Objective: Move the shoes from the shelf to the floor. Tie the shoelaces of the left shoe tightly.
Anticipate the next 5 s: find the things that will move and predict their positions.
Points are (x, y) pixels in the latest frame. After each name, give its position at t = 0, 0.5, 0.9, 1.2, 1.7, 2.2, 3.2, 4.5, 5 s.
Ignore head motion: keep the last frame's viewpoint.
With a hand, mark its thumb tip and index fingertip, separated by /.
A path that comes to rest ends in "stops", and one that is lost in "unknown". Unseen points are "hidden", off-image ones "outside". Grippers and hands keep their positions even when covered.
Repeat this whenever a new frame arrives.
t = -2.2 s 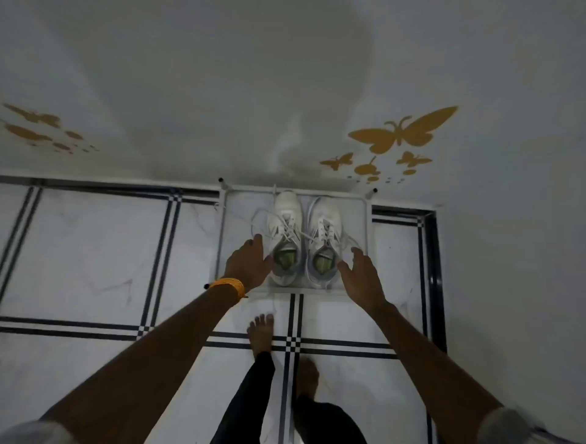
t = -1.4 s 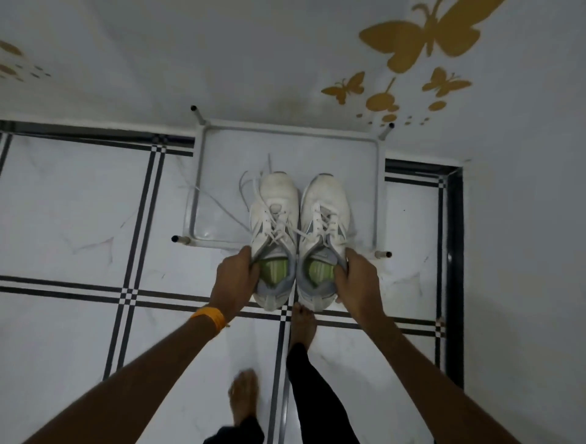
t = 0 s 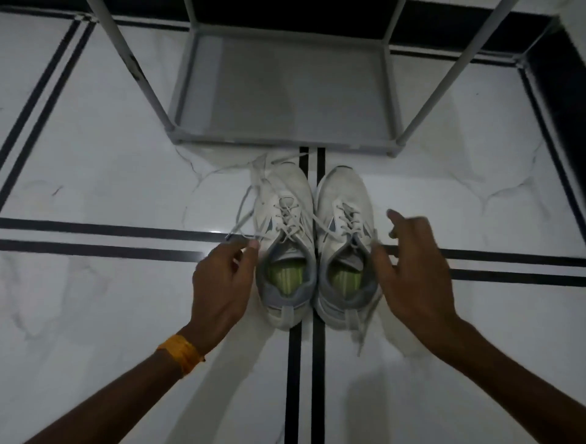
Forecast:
white and grey sneaker: (285, 245) (286, 254) (287, 255) (286, 257) (286, 274) (286, 277) (286, 275) (284, 256) (284, 258)
left hand: (251, 239)/(258, 248) (270, 225)/(278, 227) (249, 224)/(257, 222) (247, 221)/(256, 220) (309, 150)/(309, 161) (310, 201)/(305, 209) (298, 174)/(293, 185) (271, 234)/(270, 233) (280, 242)/(276, 223)
right hand: (371, 241)/(382, 216) (305, 228)/(299, 233) (327, 230)/(322, 224) (330, 236)/(325, 232) (281, 219)/(273, 217) (323, 154)/(303, 178) (293, 193)/(303, 180) (385, 200)/(399, 185) (305, 238)/(298, 239)

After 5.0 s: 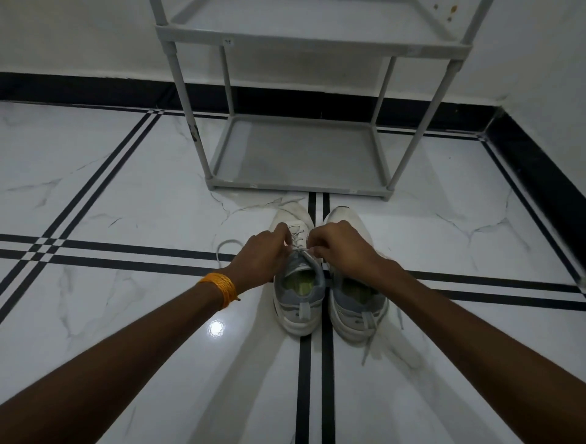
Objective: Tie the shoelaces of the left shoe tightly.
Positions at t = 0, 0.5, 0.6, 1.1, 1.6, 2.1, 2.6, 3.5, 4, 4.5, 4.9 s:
left hand: (294, 252)/(290, 238) (287, 251)/(285, 247) (287, 249)/(285, 247) (272, 266)/(282, 240) (269, 254)/(264, 250) (289, 212)/(297, 225) (291, 220)/(296, 221) (303, 227)/(296, 230) (300, 234)/(298, 231) (295, 223)/(300, 238) (292, 218)/(293, 234)
right hand: (314, 248)/(308, 250) (318, 248)/(310, 248) (318, 247)/(310, 248) (326, 256)/(318, 260) (315, 257)/(321, 265) (311, 217)/(301, 213) (309, 230)/(302, 218) (304, 240)/(304, 224) (307, 235)/(302, 239) (307, 235)/(311, 216) (301, 232)/(304, 230)

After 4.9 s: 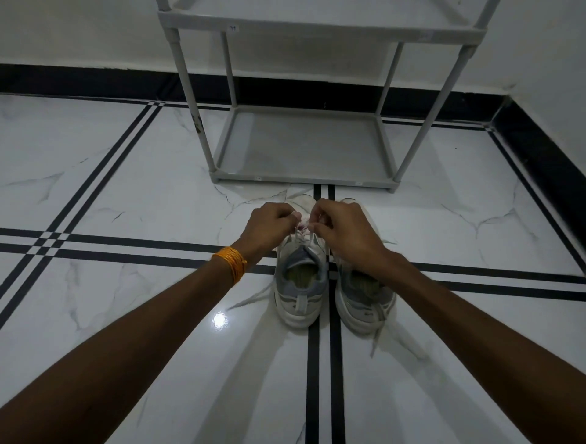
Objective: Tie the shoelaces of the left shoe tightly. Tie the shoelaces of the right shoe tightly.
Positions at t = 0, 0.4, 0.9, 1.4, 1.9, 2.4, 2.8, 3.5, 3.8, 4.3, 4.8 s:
white and grey sneaker: (301, 260) (301, 262) (296, 260) (299, 261) (296, 264) (294, 263) (291, 266) stops
left hand: (300, 211)/(300, 227) (259, 223)/(259, 237) (250, 226)/(254, 238) (275, 223)/(275, 209) (293, 244)/(291, 240) (289, 236)/(278, 249) (290, 231)/(281, 230) (353, 242)/(348, 246) (356, 251)/(342, 252) stops
right hand: (309, 224)/(312, 223) (342, 267)/(341, 259) (341, 266)/(338, 260) (326, 256)/(330, 238) (318, 266)/(314, 258) (328, 260)/(322, 259) (349, 236)/(340, 231) (389, 242)/(382, 250) (376, 261)/(382, 258) (365, 264)/(394, 259) (370, 262)/(399, 257)

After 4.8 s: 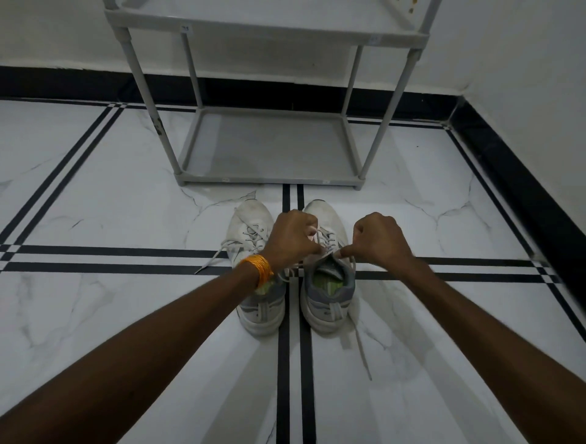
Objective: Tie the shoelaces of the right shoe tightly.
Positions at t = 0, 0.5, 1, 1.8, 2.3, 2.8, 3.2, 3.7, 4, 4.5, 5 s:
left hand: (325, 249)/(306, 245) (361, 223)/(357, 213) (341, 165)/(340, 182) (351, 171)/(346, 171) (339, 170)/(340, 178) (259, 201)/(265, 193) (316, 235)/(319, 229) (328, 247)/(325, 246) (323, 252)/(322, 246) (330, 245)/(321, 246) (303, 245)/(301, 248)
right hand: (335, 257)/(361, 251) (343, 166)/(362, 182) (334, 186)/(337, 188) (363, 150)/(356, 149) (338, 178)/(340, 176) (402, 222)/(408, 227) (348, 249)/(348, 241) (347, 247)/(350, 252) (349, 248)/(350, 253) (348, 248)/(350, 252) (358, 260)/(350, 259)

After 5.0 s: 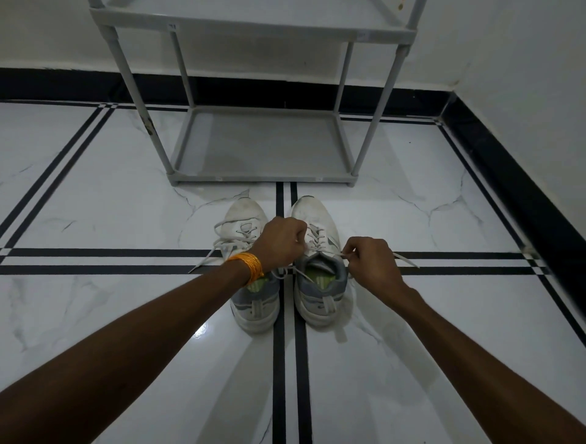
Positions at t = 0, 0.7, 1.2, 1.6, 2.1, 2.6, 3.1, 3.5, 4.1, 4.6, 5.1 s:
left hand: (296, 242)/(295, 245) (298, 243)/(290, 248) (315, 202)/(319, 218) (327, 220)/(331, 222) (330, 223)/(325, 218) (328, 220)/(323, 225) (330, 231)/(323, 228) (326, 219)/(317, 234) (323, 212)/(321, 228) (277, 219)/(269, 226) (291, 202)/(296, 214)
right hand: (351, 255)/(344, 256) (351, 259)/(352, 264) (341, 213)/(329, 216) (333, 228)/(327, 220) (331, 235)/(321, 220) (329, 236)/(323, 218) (331, 237)/(327, 229) (334, 225)/(330, 227) (332, 226)/(331, 227) (363, 262)/(360, 267) (354, 228)/(358, 236)

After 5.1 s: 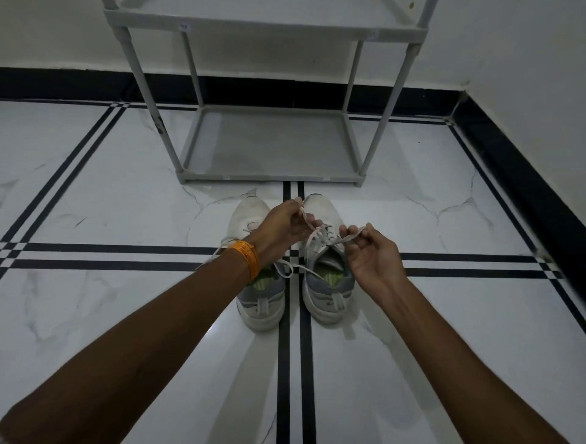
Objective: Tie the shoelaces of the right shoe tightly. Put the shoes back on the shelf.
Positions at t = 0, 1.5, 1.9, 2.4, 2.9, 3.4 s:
white and grey sneaker: (256, 262) (256, 264) (261, 244) (238, 104) outside outside
white and grey sneaker: (326, 257) (318, 262) (310, 250) (325, 130) outside outside
left hand: (298, 202)/(303, 214) (256, 274)/(237, 242) (247, 253)/(244, 229) (220, 140)/(212, 97) outside outside
right hand: (361, 228)/(364, 236) (329, 270)/(338, 259) (330, 259)/(330, 245) (365, 145)/(358, 127) outside outside

